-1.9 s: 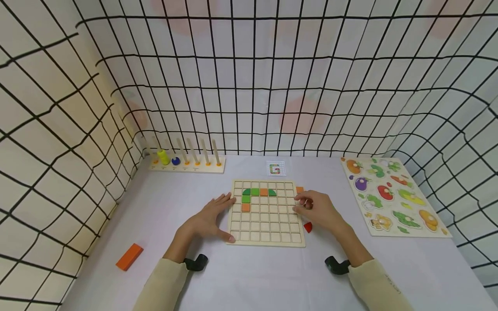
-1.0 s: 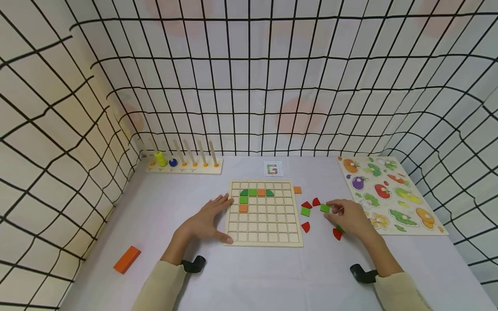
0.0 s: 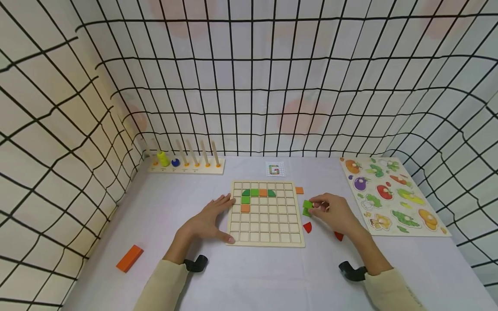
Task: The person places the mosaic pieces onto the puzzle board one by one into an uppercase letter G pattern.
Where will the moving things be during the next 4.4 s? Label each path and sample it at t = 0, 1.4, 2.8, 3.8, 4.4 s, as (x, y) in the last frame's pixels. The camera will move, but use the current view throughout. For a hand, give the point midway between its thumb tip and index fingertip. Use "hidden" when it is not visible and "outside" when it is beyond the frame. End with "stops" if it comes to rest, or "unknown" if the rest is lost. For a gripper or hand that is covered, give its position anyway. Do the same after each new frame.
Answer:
green square tile: (308, 205) (247, 216) stops
right hand: (313, 207) (251, 217) (250, 217) (308, 204) (313, 206)

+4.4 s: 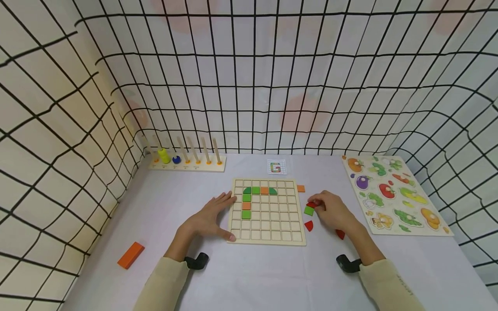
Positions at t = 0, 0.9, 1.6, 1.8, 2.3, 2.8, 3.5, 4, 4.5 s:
red quarter-circle tile: (310, 205) (306, 204) (278, 212) (269, 214) (252, 220) (246, 223) stops
right hand: (315, 204) (311, 205) (282, 214) (273, 217) (257, 223) (249, 225) (250, 225) (266, 217) (298, 210)

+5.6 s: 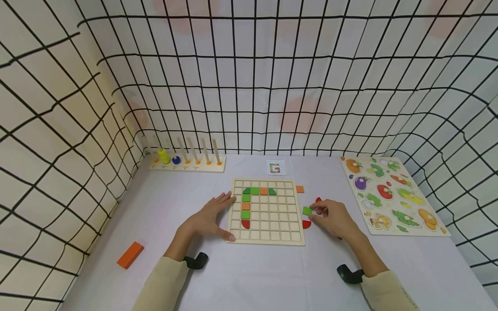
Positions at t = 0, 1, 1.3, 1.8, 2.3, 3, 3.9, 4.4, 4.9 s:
green square tile: (307, 211) (292, 209) (279, 216) (264, 220) (256, 224) stops
right hand: (314, 213) (298, 211) (284, 217) (270, 221) (262, 225) (261, 225) (299, 194) (305, 189) (306, 191)

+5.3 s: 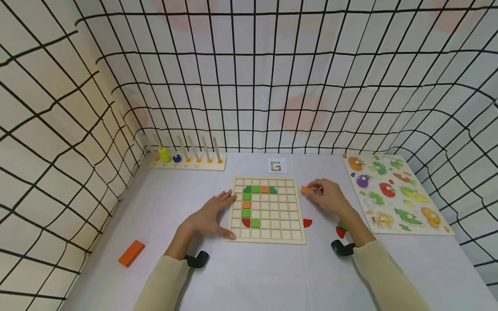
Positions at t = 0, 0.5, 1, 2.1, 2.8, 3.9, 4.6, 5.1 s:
orange square tile: (305, 190) (301, 196) (285, 207) (266, 223) stops
right hand: (311, 191) (306, 198) (291, 209) (272, 225) (273, 221) (310, 221) (310, 222) (303, 220)

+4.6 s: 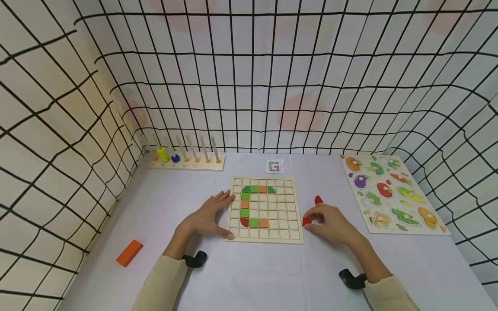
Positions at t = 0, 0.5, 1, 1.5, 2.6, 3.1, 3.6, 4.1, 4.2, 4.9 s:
red quarter-circle tile: (307, 221) (300, 218) (282, 221) (275, 222) stops
right hand: (308, 222) (301, 220) (283, 222) (276, 223) (275, 222) (298, 215) (326, 217) (344, 223) stops

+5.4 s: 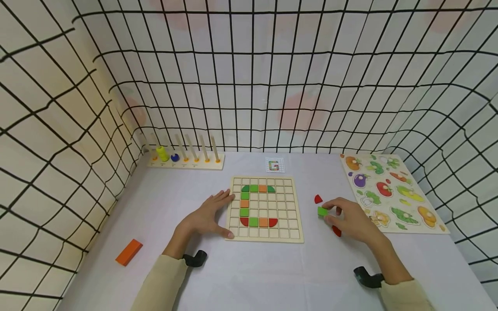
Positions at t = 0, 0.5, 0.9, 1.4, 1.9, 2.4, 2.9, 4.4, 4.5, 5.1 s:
green square tile: (323, 212) (298, 209) (282, 212) (275, 214) stops
right hand: (327, 213) (302, 211) (287, 214) (278, 215) (277, 213) (277, 213) (287, 204) (323, 199) (321, 200) (314, 201)

